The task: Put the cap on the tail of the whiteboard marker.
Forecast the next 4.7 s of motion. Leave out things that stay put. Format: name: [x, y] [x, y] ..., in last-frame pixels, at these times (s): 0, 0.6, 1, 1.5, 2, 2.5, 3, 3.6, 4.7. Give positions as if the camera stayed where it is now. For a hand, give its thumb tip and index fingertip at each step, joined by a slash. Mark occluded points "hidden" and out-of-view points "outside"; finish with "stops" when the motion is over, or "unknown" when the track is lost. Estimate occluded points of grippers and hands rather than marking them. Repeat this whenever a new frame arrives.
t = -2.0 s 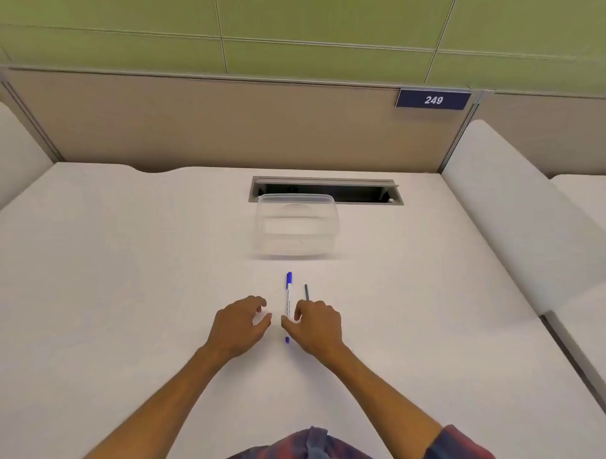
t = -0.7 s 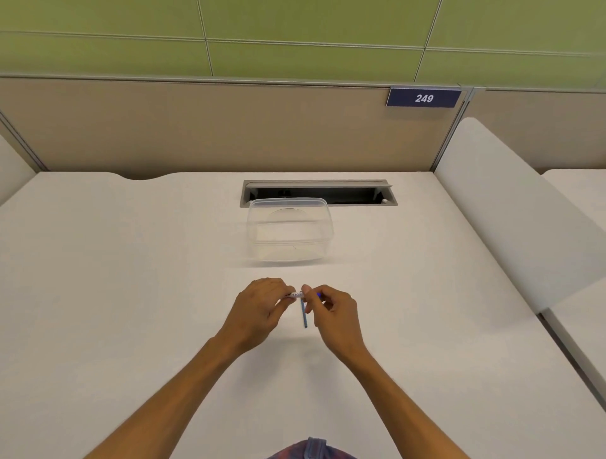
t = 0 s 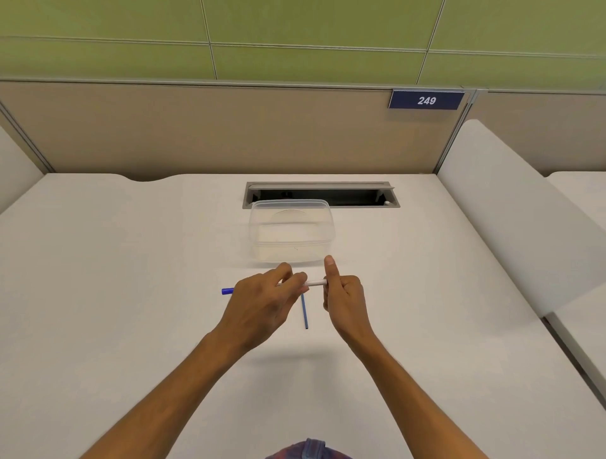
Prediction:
white marker with blue cap: [279, 286] [298, 275] [299, 268] [276, 262] [299, 271] [277, 255] [278, 248] [273, 243] [270, 235]
left hand: [303, 289]/[299, 283] [313, 268]/[309, 286] [312, 262]/[302, 283] [303, 271]/[299, 259] [308, 261]/[307, 281] [307, 260]/[303, 258] [314, 250]/[307, 258] [310, 252]/[297, 248] [304, 244]/[290, 239]
right hand: [327, 258]/[336, 300] [330, 242]/[341, 284] [328, 233]/[329, 274] [329, 233]/[327, 266] [341, 226]/[336, 269] [327, 226]/[337, 270] [338, 212]/[349, 262] [333, 220]/[341, 266] [331, 218]/[339, 252]

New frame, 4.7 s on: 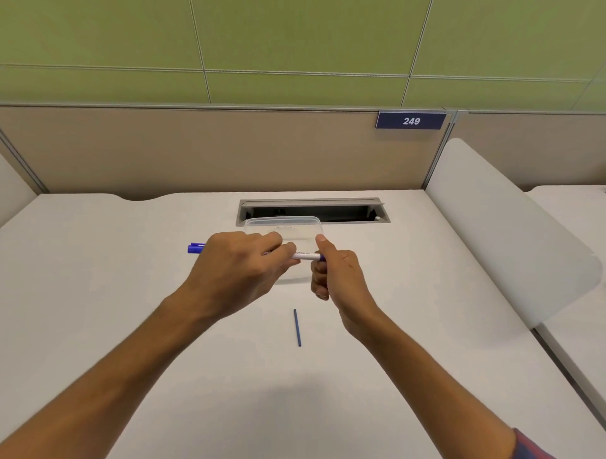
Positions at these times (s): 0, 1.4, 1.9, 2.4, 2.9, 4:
white marker with blue cap: [259, 253] [289, 272] [259, 263] [255, 260] [249, 255] [262, 265]
left hand: [292, 262]/[279, 257] [301, 266]/[287, 288] [294, 270]/[280, 271] [287, 266]/[277, 266] [283, 261]/[269, 261] [286, 261]/[273, 275]
right hand: [319, 236]/[327, 268] [335, 229]/[332, 273] [315, 235]/[332, 278] [311, 238]/[321, 276] [309, 241]/[311, 276] [311, 250]/[309, 265]

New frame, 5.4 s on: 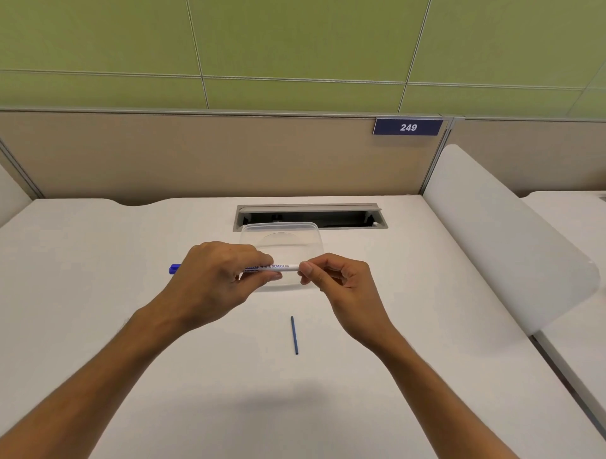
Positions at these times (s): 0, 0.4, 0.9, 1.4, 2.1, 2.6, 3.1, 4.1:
right hand: [303, 264]/[297, 274] [304, 262]/[298, 268] [300, 265]/[297, 268] [309, 251]/[304, 284] [311, 251]/[304, 279] [302, 269]/[301, 267] [301, 262]/[298, 276] [301, 261]/[299, 283]

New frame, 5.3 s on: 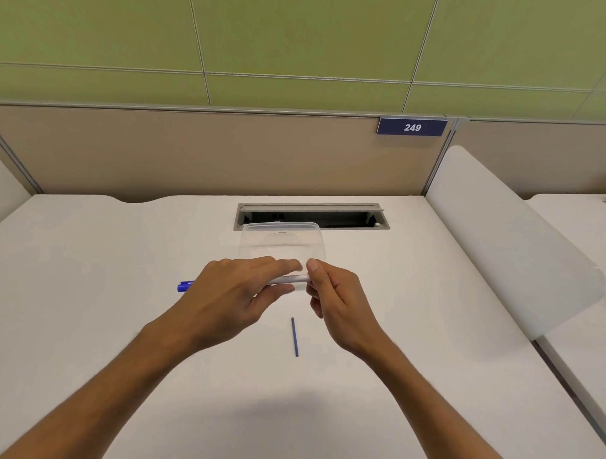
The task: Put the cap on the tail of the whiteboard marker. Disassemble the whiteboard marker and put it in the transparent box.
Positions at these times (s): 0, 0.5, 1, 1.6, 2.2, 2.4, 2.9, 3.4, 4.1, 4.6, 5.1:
white marker with blue cap: [250, 282] [261, 275] [249, 276] [239, 279] [237, 277] [237, 277] [235, 280] [218, 284] [192, 295] [178, 312] [175, 314]
short blue end plug: hidden [322, 271] [311, 273] [307, 273] [302, 269] [300, 270] [297, 281] [283, 289] [267, 326] [251, 339] [240, 340]
left hand: [289, 288]/[300, 267] [283, 273]/[303, 264] [277, 275]/[267, 290] [274, 277]/[268, 287] [272, 277]/[266, 286] [271, 277]/[265, 286] [270, 281]/[267, 288] [251, 284]/[253, 290] [226, 292]/[228, 299] [212, 308]/[212, 317] [209, 311]/[209, 319]
right hand: [309, 260]/[314, 296] [308, 261]/[308, 275] [306, 262]/[303, 276] [306, 258]/[300, 283] [304, 259]/[297, 282] [299, 271]/[296, 277] [298, 275]/[295, 284] [301, 284]/[296, 279] [283, 328]/[284, 328] [271, 341]/[276, 348] [267, 337]/[276, 341]

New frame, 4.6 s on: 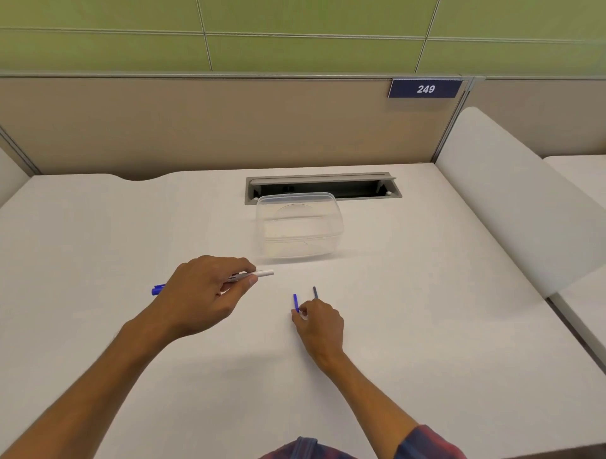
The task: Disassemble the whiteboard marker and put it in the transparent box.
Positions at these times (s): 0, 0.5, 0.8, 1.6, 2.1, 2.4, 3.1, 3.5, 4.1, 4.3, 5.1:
white marker with blue cap: [218, 281] [214, 284] [226, 288] [263, 284] [290, 269] [270, 297] [274, 291] [280, 263] [284, 251] [270, 295] [236, 337]
left hand: [252, 276]/[250, 285] [247, 279]/[246, 287] [257, 282]/[256, 292] [256, 275]/[260, 271] [241, 333]/[231, 308] [238, 336]/[229, 306] [239, 335]/[229, 307] [238, 336]/[229, 308] [240, 336]/[230, 311] [242, 336]/[230, 313] [234, 339]/[234, 335]
right hand: [297, 309]/[302, 316] [294, 305]/[302, 309] [277, 289]/[283, 266] [283, 294]/[287, 294] [277, 288]/[276, 295] [266, 313]/[270, 315] [269, 309]/[276, 315] [271, 284]/[278, 290] [285, 285]/[289, 294] [291, 305]/[300, 320] [286, 307]/[276, 303]

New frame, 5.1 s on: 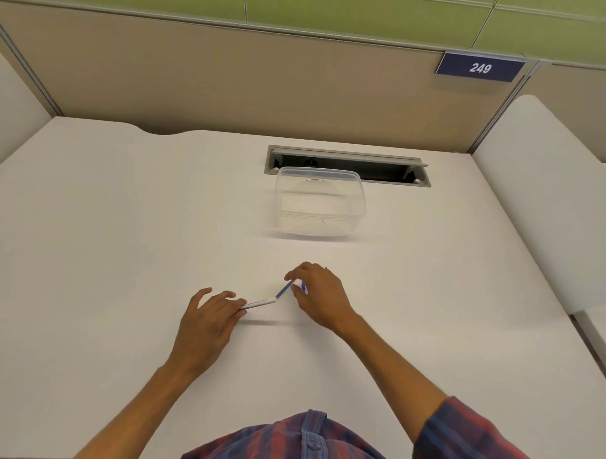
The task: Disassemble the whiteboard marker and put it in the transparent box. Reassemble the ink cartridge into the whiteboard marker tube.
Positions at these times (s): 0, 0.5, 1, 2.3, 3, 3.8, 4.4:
white marker with blue cap: [242, 307] [231, 297] [232, 293] [242, 289] [245, 291] [250, 291] [253, 284]
thin dark blue ink cartridge: [285, 289] [277, 285] [279, 284] [312, 208] stops
left hand: [240, 309]/[240, 304] [226, 301]/[227, 293] [229, 295]/[230, 288] [238, 292]/[239, 285] [242, 294]/[243, 287] [247, 292]/[248, 287] [249, 286]/[252, 280]
right hand: [296, 284]/[286, 279] [286, 276]/[284, 279] [282, 279]/[283, 275] [313, 253]/[319, 259] [310, 282]/[317, 291] [329, 284]/[334, 291] [329, 280]/[323, 278]

